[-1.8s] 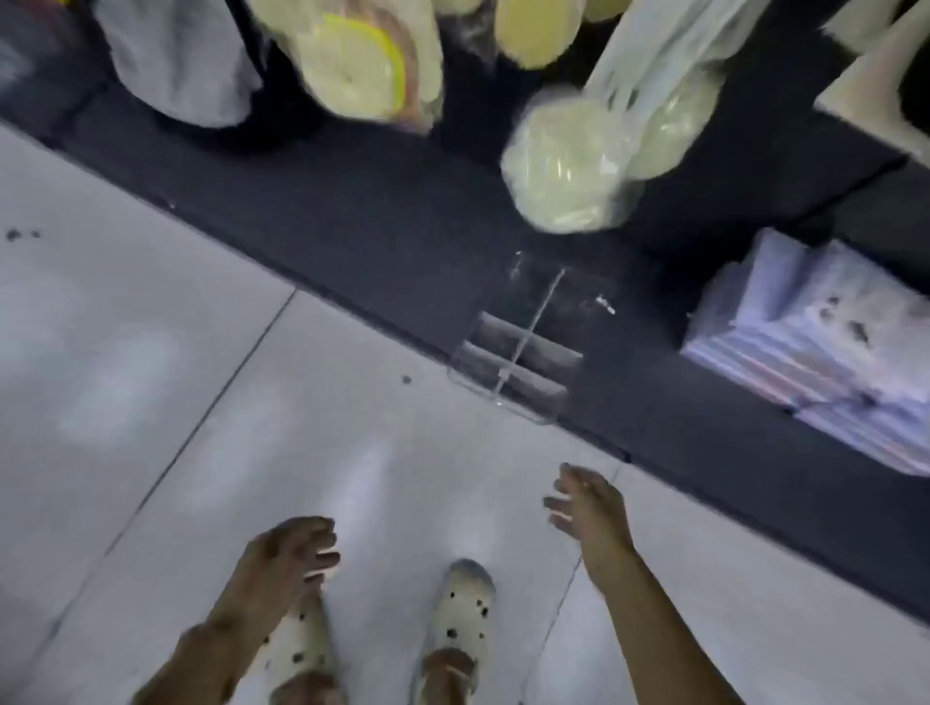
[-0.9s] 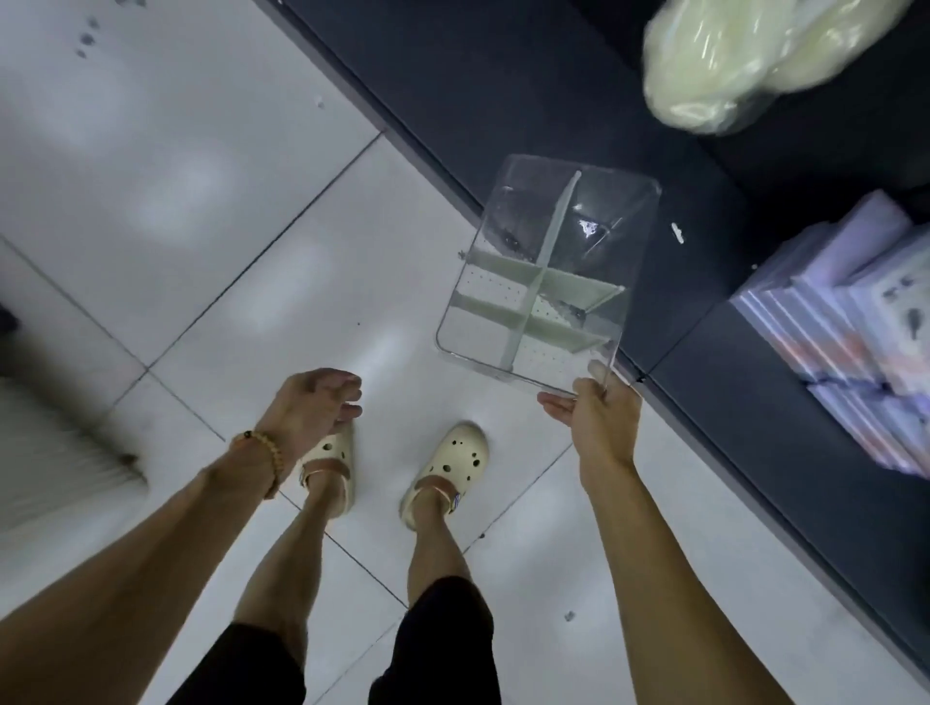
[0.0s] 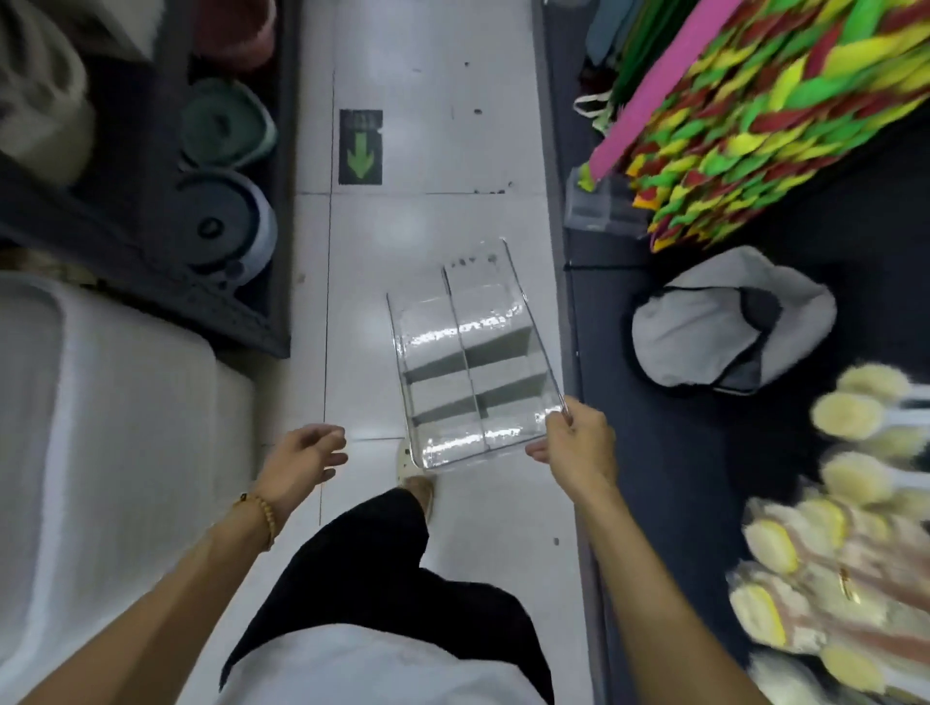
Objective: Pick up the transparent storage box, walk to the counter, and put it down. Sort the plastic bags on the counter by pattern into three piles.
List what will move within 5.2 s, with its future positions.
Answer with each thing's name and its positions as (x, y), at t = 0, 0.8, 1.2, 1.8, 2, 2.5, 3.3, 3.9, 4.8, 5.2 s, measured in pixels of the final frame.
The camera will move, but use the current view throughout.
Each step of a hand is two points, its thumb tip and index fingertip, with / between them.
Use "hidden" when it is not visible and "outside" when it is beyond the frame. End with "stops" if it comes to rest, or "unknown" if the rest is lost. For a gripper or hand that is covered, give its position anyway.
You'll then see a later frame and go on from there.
clear divided storage box: (472, 360) outside outside outside outside outside outside outside outside outside
left hand: (340, 432)/(349, 435) outside outside outside outside outside outside outside outside outside
right hand: (559, 419)/(539, 427) outside outside outside outside outside outside outside outside outside

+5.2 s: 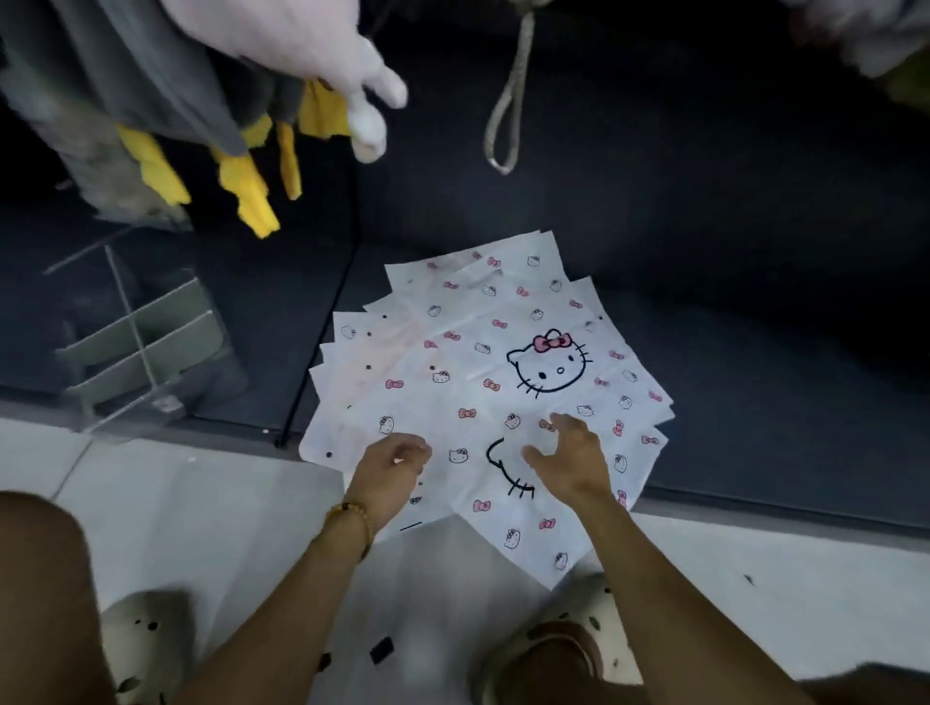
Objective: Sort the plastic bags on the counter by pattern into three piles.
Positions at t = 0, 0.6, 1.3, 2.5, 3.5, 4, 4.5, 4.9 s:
small Hello Kitty plastic bag: (523, 353) (471, 397) (357, 453) (444, 472) (505, 502) (712, 458) (754, 433) (794, 436)
small Hello Kitty plastic bag: (545, 480) (545, 480) (551, 439) (649, 442) (535, 511) (784, 450) (816, 424) (845, 424)
left hand: (426, 449)/(431, 449) (447, 383)/(458, 403) (272, 474)/(276, 449) (380, 445)/(388, 435) (447, 448)/(452, 423) (678, 424)/(649, 395) (699, 414)/(694, 404) (651, 419)/(651, 410)
right hand: (524, 446)/(552, 415) (452, 458)/(447, 461) (491, 458)/(485, 443) (582, 397)/(582, 417) (583, 443)/(598, 456) (861, 422)/(915, 420) (726, 435)/(748, 418) (735, 432)/(735, 415)

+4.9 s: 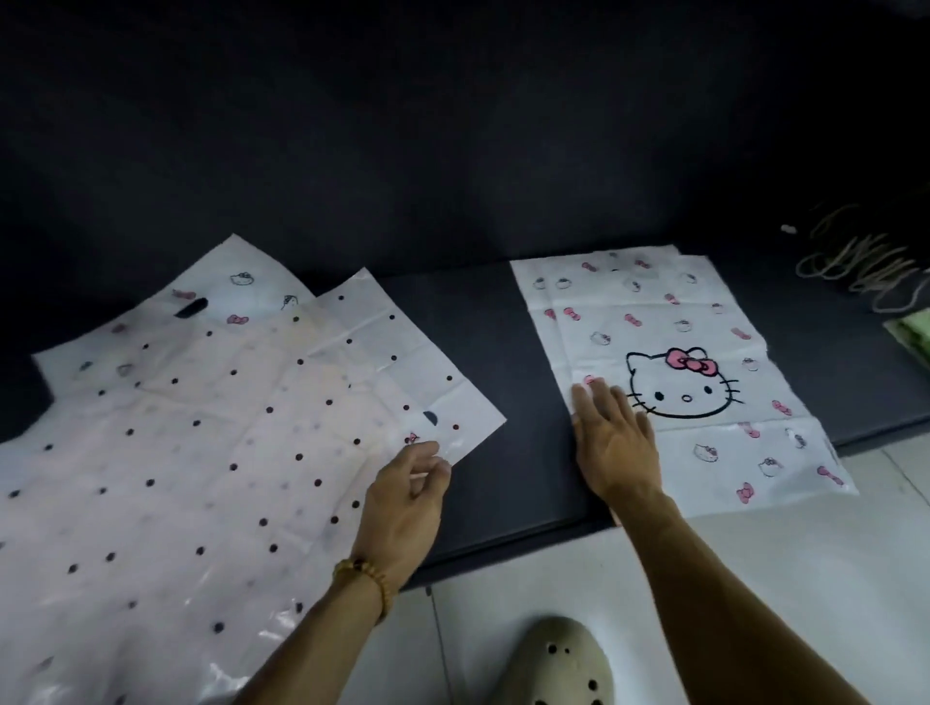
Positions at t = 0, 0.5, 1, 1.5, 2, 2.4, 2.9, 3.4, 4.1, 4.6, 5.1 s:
small Hello Kitty plastic bag: (680, 381) (583, 424) stops
bunch of pink polka-dot plastic bags: (218, 487) (218, 487) (191, 523) (185, 533) (169, 565) (135, 606) (92, 636) (73, 637) (70, 649) (98, 645) (81, 649)
left hand: (444, 460)/(445, 444) (122, 610)/(136, 592) (32, 630)/(23, 633) (58, 677)/outside (27, 632)/(101, 630) outside outside outside outside outside outside
right hand: (579, 415)/(579, 389) (230, 573)/(278, 465) (150, 640)/(163, 640) (154, 648)/(175, 584) outside (229, 535)/(254, 476) (244, 522)/(249, 522) outside (213, 554)/(243, 489) (186, 491)/(192, 477) outside

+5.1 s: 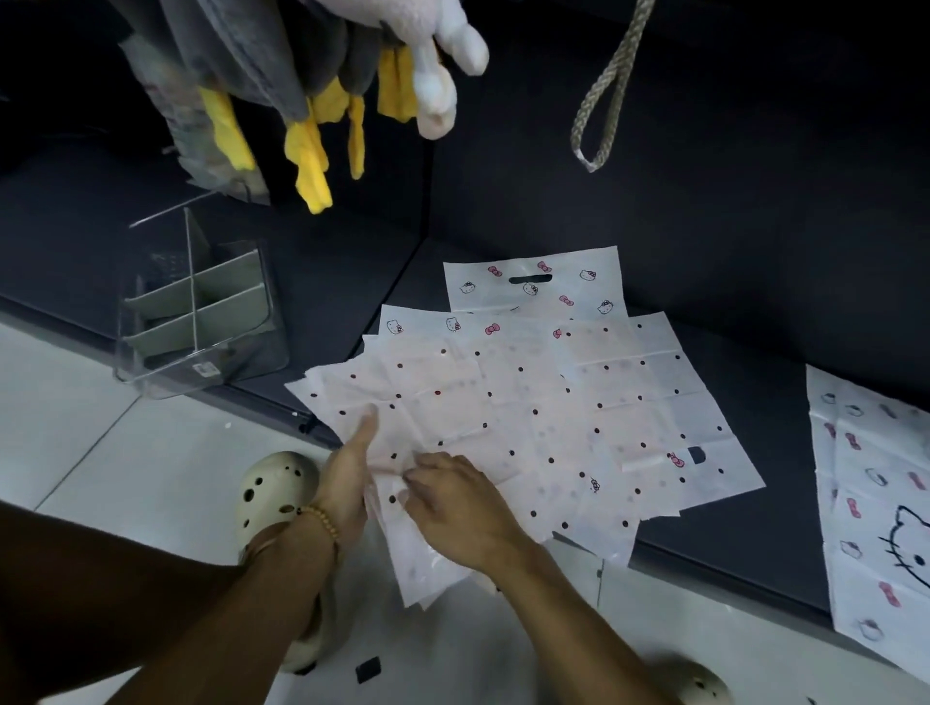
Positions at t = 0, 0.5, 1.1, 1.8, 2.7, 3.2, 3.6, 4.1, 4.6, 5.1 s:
bunch of pink polka-dot plastic bags: (443, 458) (439, 459) (456, 440) (370, 456) (447, 441) (443, 472) (445, 478) (434, 481) (420, 478) (444, 473)
left hand: (378, 411)/(398, 429) (377, 453)/(377, 446) (377, 410)/(399, 426) (307, 457)/(311, 439) (360, 444)/(365, 439) (404, 463)/(402, 449) (394, 471)/(399, 445) (381, 477)/(373, 465) (349, 442)/(357, 449) (363, 431)/(379, 443)
right hand: (404, 487)/(400, 476) (601, 455)/(630, 444) (456, 428)/(450, 430) (493, 438)/(508, 429) (568, 344)/(560, 344) (492, 399)/(485, 375) (502, 413)/(498, 413) (542, 416)/(557, 409) (555, 389)/(566, 377) (545, 406)/(539, 406)

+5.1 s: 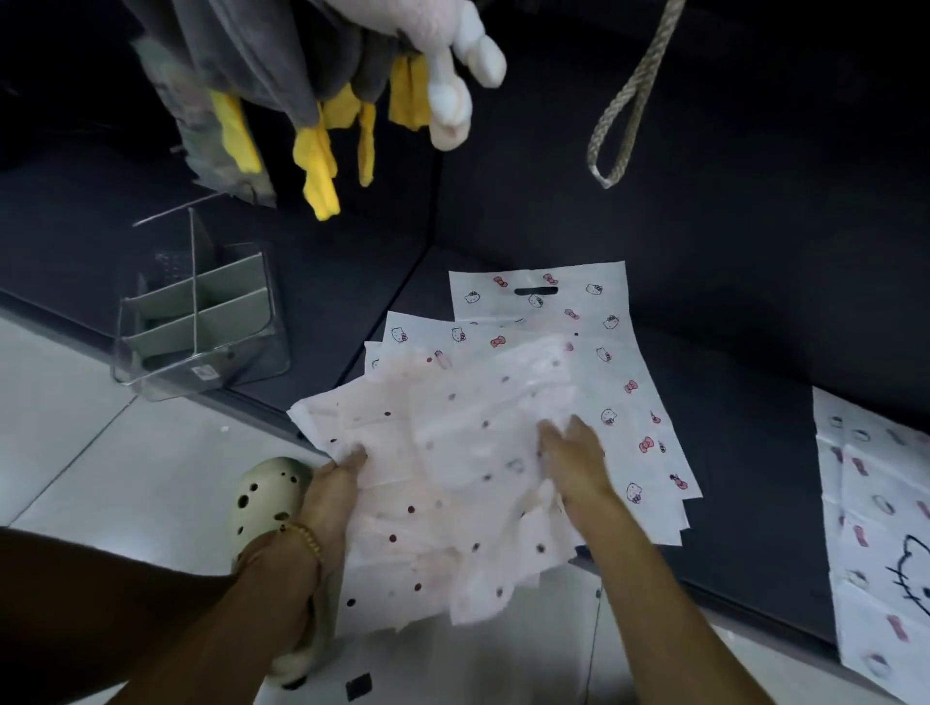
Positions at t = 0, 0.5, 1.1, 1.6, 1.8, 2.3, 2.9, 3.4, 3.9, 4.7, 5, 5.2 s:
bunch of pink polka-dot plastic bags: (443, 487) (447, 469) (668, 469) (735, 459) (753, 461) (757, 471) stops
large Hello Kitty plastic bag: (559, 392) (559, 392) (559, 392) (559, 392) (559, 392) (559, 392) (500, 409) (484, 395) (457, 446) (780, 520) (829, 594) outside
left hand: (363, 441)/(379, 453) (410, 475)/(401, 450) (615, 483)/(592, 449) (697, 474)/(692, 448) (708, 460)/(711, 438) (563, 456)/(566, 429) (435, 389)/(411, 337) (431, 330)/(431, 325) (378, 382)/(380, 372) (719, 534)/(813, 515) (823, 543)/(845, 529) outside/(893, 575)
right hand: (549, 422)/(543, 421) (501, 424)/(512, 435) (719, 471)/(744, 442) (751, 484)/(767, 463) (749, 480)/(761, 469) (638, 453)/(651, 431) (519, 451)/(509, 413) (545, 430)/(579, 394) (531, 435)/(548, 444) (851, 526)/(829, 525) outside outside

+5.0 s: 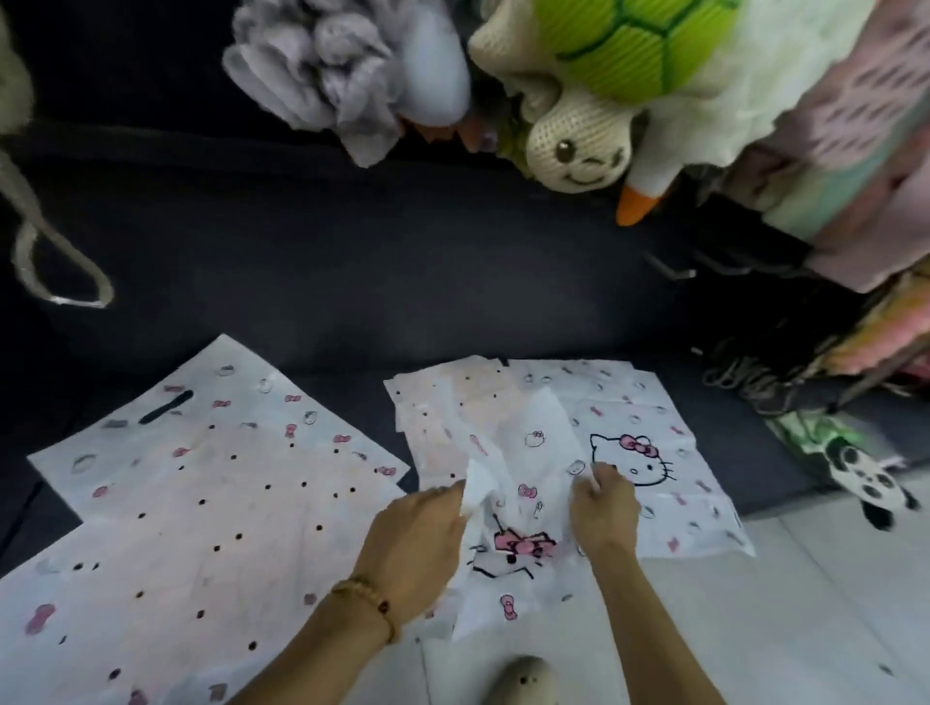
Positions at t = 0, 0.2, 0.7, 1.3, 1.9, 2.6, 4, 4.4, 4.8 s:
small Hello Kitty plastic bag: (639, 454) (639, 454) (639, 454) (555, 424) (571, 436) hidden hidden hidden hidden
bunch of pink polka-dot plastic bags: (450, 410) (450, 410) (450, 410) (509, 424) (486, 432) (434, 449) stops
large Hello Kitty plastic bag: (516, 523) (601, 520) (649, 468) (652, 463) (633, 444) stops
pink polka-dot plastic bag: (203, 545) (203, 545) (203, 545) (203, 545) (203, 545) (139, 537) outside outside outside
left hand: (461, 497)/(476, 476) (547, 465)/(534, 485) (582, 434)/(573, 429) (528, 498)/(526, 461) (460, 492)/(459, 468) (159, 549)/(97, 512) (72, 439)/(94, 429) (114, 498)/(175, 502) outside/(21, 576)
right hand: (591, 492)/(588, 498) (713, 446)/(701, 446) (591, 463)/(604, 448) (570, 461)/(570, 437) (487, 441)/(492, 426) (298, 556)/(307, 540) (225, 457)/(194, 448) (245, 485)/(221, 498) (262, 548)/(272, 510)

